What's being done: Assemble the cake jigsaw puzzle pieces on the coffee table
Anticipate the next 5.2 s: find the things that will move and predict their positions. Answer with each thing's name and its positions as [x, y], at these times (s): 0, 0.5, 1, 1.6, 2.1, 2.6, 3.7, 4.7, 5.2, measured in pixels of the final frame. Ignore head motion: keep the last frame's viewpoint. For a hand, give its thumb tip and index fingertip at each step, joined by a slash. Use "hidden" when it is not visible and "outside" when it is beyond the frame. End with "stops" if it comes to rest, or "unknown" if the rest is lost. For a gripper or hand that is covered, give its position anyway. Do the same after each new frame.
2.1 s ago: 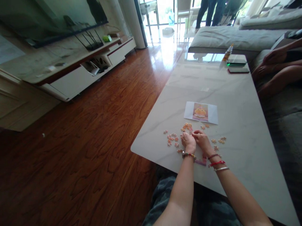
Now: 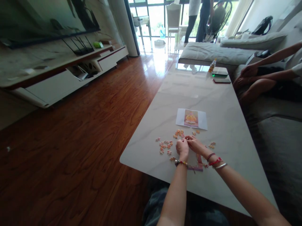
small pastel jigsaw piece: hidden [169, 142] [164, 140] [183, 142] [183, 141] [183, 139] [183, 142] stops
left hand: [184, 140]/[184, 143] [169, 144]/[170, 145] [165, 137]/[169, 134] [182, 145]/[183, 143] [183, 140]/[184, 139] [182, 138]/[183, 137] [182, 142]/[182, 143] [181, 144]/[181, 143] [179, 145]/[179, 143]
right hand: [186, 144]/[183, 145] [186, 144]/[182, 142] [189, 144]/[186, 141] [190, 145]/[188, 141] [188, 146]/[185, 141] [187, 147]/[185, 143] stops

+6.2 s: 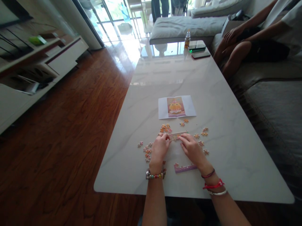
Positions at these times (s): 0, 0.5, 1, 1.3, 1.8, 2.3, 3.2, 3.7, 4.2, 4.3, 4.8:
small pastel jigsaw piece: [170, 138] [170, 139] [170, 138] [171, 138] [173, 112] [169, 106] [170, 142] [182, 157] [193, 151] [192, 148] [190, 147]
left hand: [169, 142]/[169, 140] [167, 141]/[169, 142] [168, 141]/[169, 141] [169, 140]/[170, 141] [171, 114]/[171, 115] [168, 108]/[169, 108] [167, 145]/[167, 145] [181, 159]/[179, 160] [182, 158]/[182, 159] [178, 157]/[178, 158] [173, 161]/[174, 162]
right hand: [182, 143]/[177, 137] [182, 142]/[179, 141] [183, 142]/[180, 141] [182, 141]/[178, 138] [194, 109]/[190, 103] [197, 106]/[191, 103] [192, 137]/[188, 134] [187, 157]/[183, 152] [195, 154]/[192, 151] [196, 150]/[193, 148] [192, 148]/[190, 147]

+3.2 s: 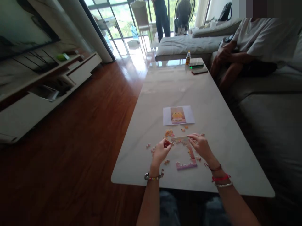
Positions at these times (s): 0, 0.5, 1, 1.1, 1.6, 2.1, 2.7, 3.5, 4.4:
small pastel jigsaw piece: [173, 144] [183, 156] [191, 152] [191, 150] [189, 148] [185, 153] [181, 152] stops
left hand: [171, 146]/[171, 146] [181, 158]/[180, 159] [183, 157]/[182, 159] [179, 156]/[179, 157] [175, 160]/[176, 161] [153, 163]/[154, 159] [156, 146]/[157, 143] [167, 144]/[169, 144] [171, 144]/[173, 144]
right hand: [190, 140]/[187, 138] [186, 156]/[183, 153] [193, 154]/[191, 152] [193, 150]/[191, 149] [190, 149]/[189, 148] [186, 153]/[186, 151] [182, 152]/[181, 151] [183, 151]/[182, 151] [185, 152]/[183, 152]

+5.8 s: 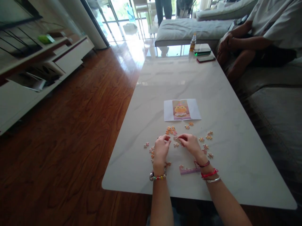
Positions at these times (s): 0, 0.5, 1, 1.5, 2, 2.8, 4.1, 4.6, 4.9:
small pastel jigsaw piece: [176, 139] [174, 141] [176, 144] [177, 145] [177, 146] hidden hidden hidden hidden
small pinkish jigsaw piece: [170, 139] [172, 141] [174, 143] [175, 145] [175, 147] hidden hidden hidden hidden
left hand: [169, 141]/[171, 139] [173, 143]/[173, 143] [175, 148]/[174, 144] [174, 148]/[175, 148] [175, 150]/[174, 150] [175, 148]/[173, 146] [174, 147]/[173, 144] [174, 146]/[173, 144] [173, 145]/[172, 143]
right hand: [179, 139]/[177, 139] [176, 140]/[173, 142] [178, 143]/[176, 143] [179, 144]/[177, 145] [180, 145]/[177, 146] [181, 150]/[176, 150] [182, 155]/[175, 147] stops

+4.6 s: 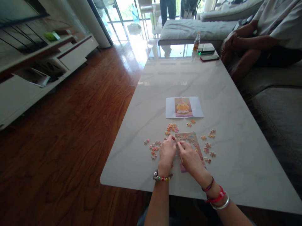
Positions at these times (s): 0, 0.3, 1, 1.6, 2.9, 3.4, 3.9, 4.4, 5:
small beige jigsaw piece: hidden hidden hidden [158, 143] [142, 145] [137, 146] [139, 145] stops
small pale pink jigsaw piece: [147, 141] [147, 141] [147, 141] [147, 141] [147, 141] [147, 141] [147, 141] [146, 141] [179, 137]
left hand: [175, 144]/[175, 141] [174, 142]/[173, 140] [158, 144]/[158, 142] [158, 142]/[157, 141] [142, 143]/[142, 144] [137, 145]/[136, 145] [136, 148]/[139, 145] [144, 142]/[143, 144] [175, 139]/[179, 139]
right hand: [182, 151]/[177, 144] [183, 151]/[177, 144] [182, 151]/[177, 145] [182, 151]/[178, 148] [183, 152]/[178, 148] [182, 147]/[179, 148] [183, 147]/[179, 148] [187, 145]/[183, 144] [192, 144]/[188, 142]

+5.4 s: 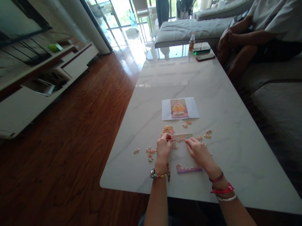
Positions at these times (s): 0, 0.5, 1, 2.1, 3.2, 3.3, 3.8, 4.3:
small pale pink jigsaw piece: [172, 139] [172, 139] [172, 138] [174, 138] [151, 138] [153, 137] [169, 137] [176, 142]
left hand: [170, 140]/[173, 139] [171, 140]/[172, 139] [171, 139]/[172, 138] [172, 141]/[175, 140] [151, 136]/[152, 134] [153, 136]/[153, 134] [169, 138]/[167, 136] [175, 145]/[174, 143]
right hand: [187, 145]/[184, 145] [187, 145]/[185, 145] [187, 145]/[185, 145] [188, 145]/[185, 145] [218, 136]/[214, 135] [217, 137]/[214, 135] [210, 144]/[208, 142] [208, 146]/[206, 145]

